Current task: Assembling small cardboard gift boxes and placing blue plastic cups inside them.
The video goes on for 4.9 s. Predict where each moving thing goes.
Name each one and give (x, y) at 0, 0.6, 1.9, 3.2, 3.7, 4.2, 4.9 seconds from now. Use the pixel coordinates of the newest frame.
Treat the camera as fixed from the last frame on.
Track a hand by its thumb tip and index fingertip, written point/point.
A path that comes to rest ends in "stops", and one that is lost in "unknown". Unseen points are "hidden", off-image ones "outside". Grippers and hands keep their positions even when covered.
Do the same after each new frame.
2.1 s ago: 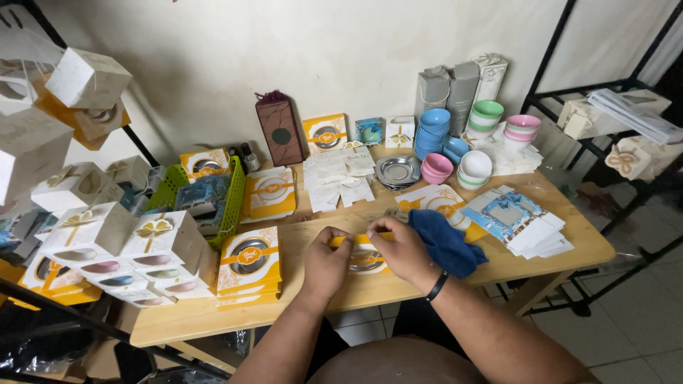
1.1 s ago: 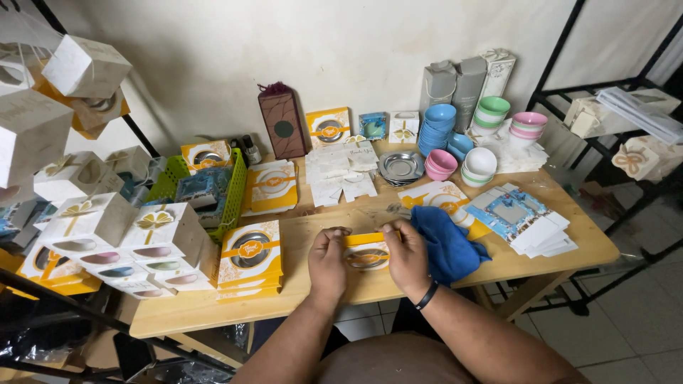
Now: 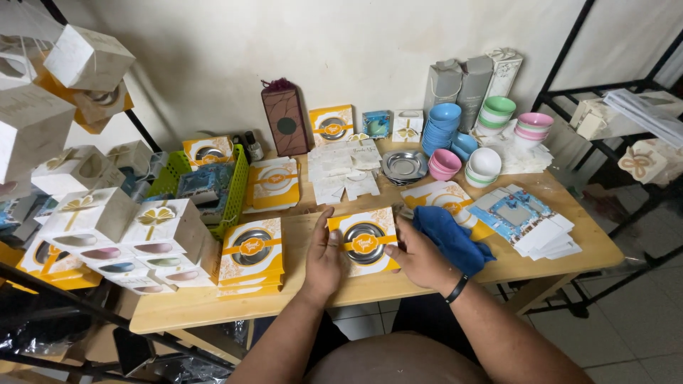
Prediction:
yellow and white gift box with metal dish: (364, 243) (370, 236) (372, 188) (251, 235) stops
left hand: (331, 236)/(330, 214) (347, 238)/(330, 206) (339, 238)/(341, 217) (376, 263)/(381, 247) (379, 252)/(380, 237) (372, 249)/(376, 237) (372, 233)/(374, 226)
right hand: (383, 247)/(389, 209) (393, 235)/(397, 198) (396, 195)/(409, 169) (369, 202)/(368, 197) (440, 128)/(433, 132) (437, 138)/(439, 99) (439, 119)/(449, 101)

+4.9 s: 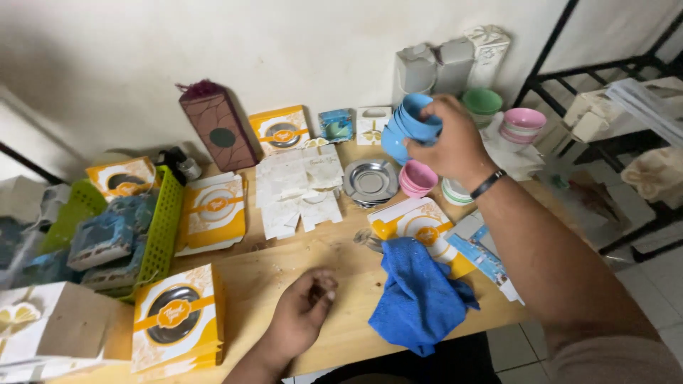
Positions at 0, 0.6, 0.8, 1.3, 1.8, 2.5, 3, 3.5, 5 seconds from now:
short stack of blue cups: (415, 121) (316, 260) (319, 261) (348, 280) (348, 280) (334, 262) (320, 283) (310, 267) (402, 137)
blue plastic cup: hidden hidden hidden (357, 221) (351, 239) (350, 230) stops
left hand: (332, 292)/(334, 282) (328, 291)/(304, 246) (333, 296)/(305, 249) (325, 288)/(295, 248) (321, 287)/(294, 249) (323, 294)/(290, 247) (326, 292)/(300, 249) (326, 299)/(294, 247) (332, 294)/(313, 253)
right hand: (409, 141)/(422, 117) (318, 277)/(314, 259) (328, 271)/(311, 257) (351, 238)/(343, 213) (351, 256)/(343, 230) (345, 266)/(352, 261) (323, 306)/(304, 288) (315, 295)/(294, 284) (390, 147)/(408, 123)

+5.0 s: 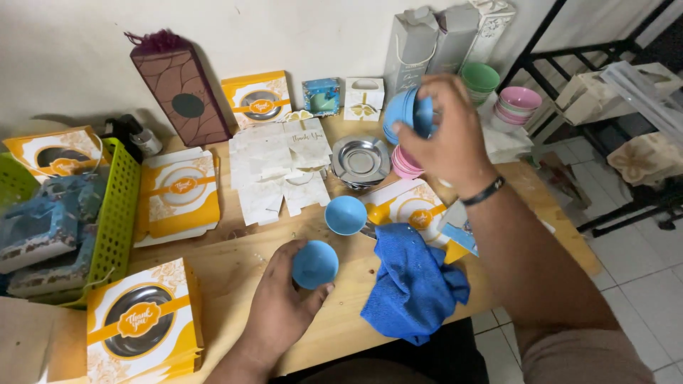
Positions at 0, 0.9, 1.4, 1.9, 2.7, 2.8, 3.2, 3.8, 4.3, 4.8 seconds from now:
blue plastic cup: (345, 215) (342, 222) (415, 88) (412, 101) stops
blue plastic cup: (315, 265) (313, 264) (312, 262) (311, 264) (307, 260) (301, 257) (303, 258) (302, 257) stops
blue leaf-shaped dish: (434, 132) (434, 132) (434, 132) (431, 128) (375, 196) (352, 225) (350, 260) stops
blue leaf-shaped dish: hidden hidden hidden hidden (436, 132) (436, 132) (436, 132) (430, 132) (361, 202) (351, 270)
left hand: (328, 286)/(305, 243) (327, 284)/(304, 243) (325, 283)/(302, 242) (324, 285)/(302, 244) (313, 284)/(298, 241) (310, 282)/(289, 238) (309, 281)/(291, 239) (309, 280)/(291, 241) (307, 283)/(286, 241) (306, 285)/(285, 244)
right hand: (396, 124)/(419, 98) (355, 243)/(346, 222) (397, 99)/(418, 73) (433, 142)/(449, 138) (396, 192)/(392, 194) (371, 230)/(379, 235) (449, 125)/(443, 125) (446, 133)/(458, 136) (393, 212)/(393, 210) (362, 292)/(361, 255)

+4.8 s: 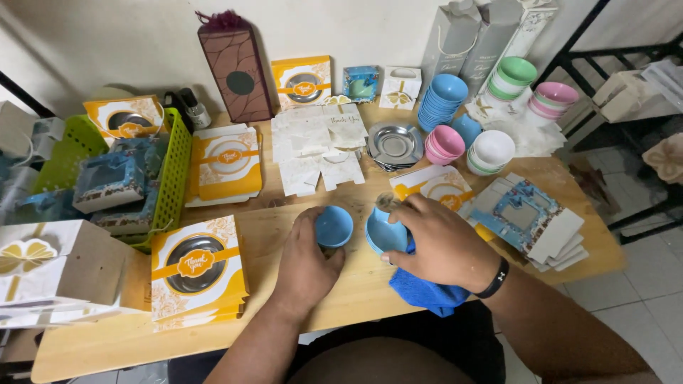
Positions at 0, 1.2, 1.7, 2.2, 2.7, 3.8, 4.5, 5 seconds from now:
blue plastic cup: (333, 226) (335, 242) (334, 246) (331, 267) (327, 218) (329, 208) (333, 220) (323, 202)
blue plastic cup: hidden (338, 256) (343, 256) (348, 255) (352, 255) (352, 255) hidden hidden
blue leaf-shaped dish: (386, 230) (368, 215) (368, 215) (368, 215) (368, 215) (368, 215) (375, 216) (362, 207)
small metal trimming tool: hidden (409, 188) (374, 235) (371, 254) (371, 194) (398, 163) (385, 200) (389, 190)
left hand: (338, 249)/(322, 210) (348, 268)/(328, 217) (357, 273)/(323, 222) (355, 303)/(338, 228) (357, 239)/(322, 194) (350, 238)/(314, 199) (339, 254)/(323, 207) (356, 231)/(331, 193)
right hand: (393, 256)/(393, 223) (408, 180)/(414, 175) (366, 246)/(363, 225) (357, 267)/(353, 236) (370, 195)/(356, 198) (398, 170)/(386, 146) (383, 204)/(388, 201) (378, 189)/(389, 197)

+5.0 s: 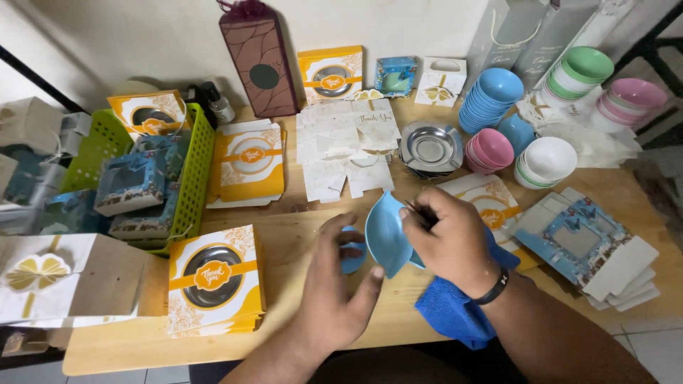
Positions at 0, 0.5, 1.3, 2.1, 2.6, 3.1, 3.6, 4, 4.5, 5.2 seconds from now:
blue leaf-shaped dish: (388, 235) (381, 258) (384, 269) (380, 269) (386, 270) (384, 269) (408, 308) (381, 259) (393, 260) (383, 254)
small metal trimming tool: (420, 214) (407, 209) (411, 230) (407, 224) (418, 215) (412, 229) (422, 200) (413, 223) (422, 222) (412, 227)
left hand: (380, 268)/(354, 220) (381, 256)/(384, 219) (384, 257)/(391, 232) (386, 259)/(397, 240) (390, 261)/(402, 237) (389, 258)/(401, 237) (412, 297)/(431, 275) (382, 248)/(390, 225) (369, 251)/(394, 219) (407, 283)/(389, 223)
right hand: (408, 211)/(420, 221) (416, 221)/(384, 190) (410, 242)/(378, 214) (402, 231)/(380, 209) (414, 222)/(386, 206) (410, 239)/(381, 219) (423, 207)/(399, 192) (401, 234)/(395, 216) (401, 224)/(402, 224) (419, 238)/(387, 209)

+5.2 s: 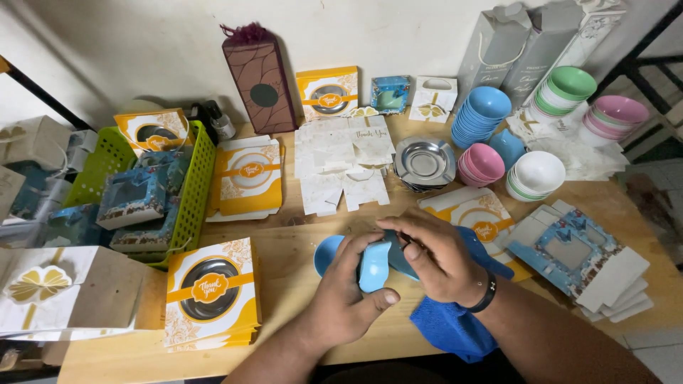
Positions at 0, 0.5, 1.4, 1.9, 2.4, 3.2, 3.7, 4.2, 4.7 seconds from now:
blue leaf-shaped dish: (375, 266) (377, 266) (380, 279) (374, 291) (374, 295) (375, 298) (377, 302) (377, 292) (376, 292)
small metal trimming tool: (402, 239) (398, 245) (411, 229) (390, 253) (392, 261) (412, 247) (411, 254) (408, 251) (416, 236)
left hand: (398, 295)/(381, 235) (399, 295)/(381, 238) (367, 268)/(384, 241) (376, 262)/(390, 262) (380, 266)/(394, 262) (384, 273)/(392, 284) (388, 277)/(397, 289) (386, 263)/(385, 278) (385, 288)/(394, 249)
right hand: (409, 249)/(378, 222) (396, 261)/(377, 223) (414, 239)/(387, 218) (388, 263)/(366, 241) (388, 271)/(364, 248) (410, 261)/(378, 237) (393, 256)/(395, 273) (381, 261)/(379, 256) (399, 232)/(403, 249)

